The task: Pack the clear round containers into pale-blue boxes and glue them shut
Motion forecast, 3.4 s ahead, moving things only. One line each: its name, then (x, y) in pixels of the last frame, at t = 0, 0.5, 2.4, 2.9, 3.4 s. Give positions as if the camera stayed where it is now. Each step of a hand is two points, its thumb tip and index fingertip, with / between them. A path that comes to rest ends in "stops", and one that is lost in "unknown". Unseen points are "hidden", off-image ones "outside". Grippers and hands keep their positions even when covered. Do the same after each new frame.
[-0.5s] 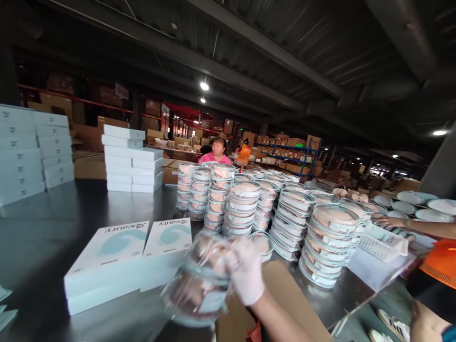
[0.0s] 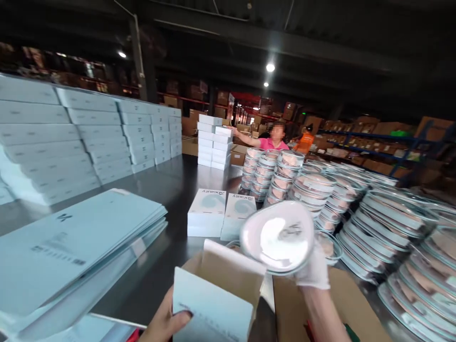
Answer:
green hot glue gun: (348, 333) (348, 333) (252, 294) (307, 285) (296, 288)
pale-blue box: (217, 299) (216, 308) (224, 289) (217, 299) (208, 299)
clear round container: (256, 268) (216, 288) hidden hidden hidden
left hand: (187, 307)/(194, 284) outside/(197, 270) (222, 306)/(224, 277) (199, 304)/(204, 275) outside/(199, 293)

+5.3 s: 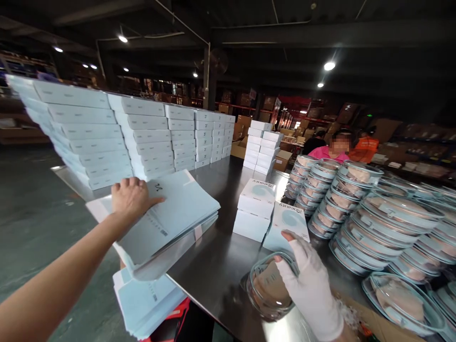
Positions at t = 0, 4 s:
pale-blue box: (162, 215) outside
left hand: (170, 189)/(150, 196) outside
right hand: (280, 252)/(283, 232) outside

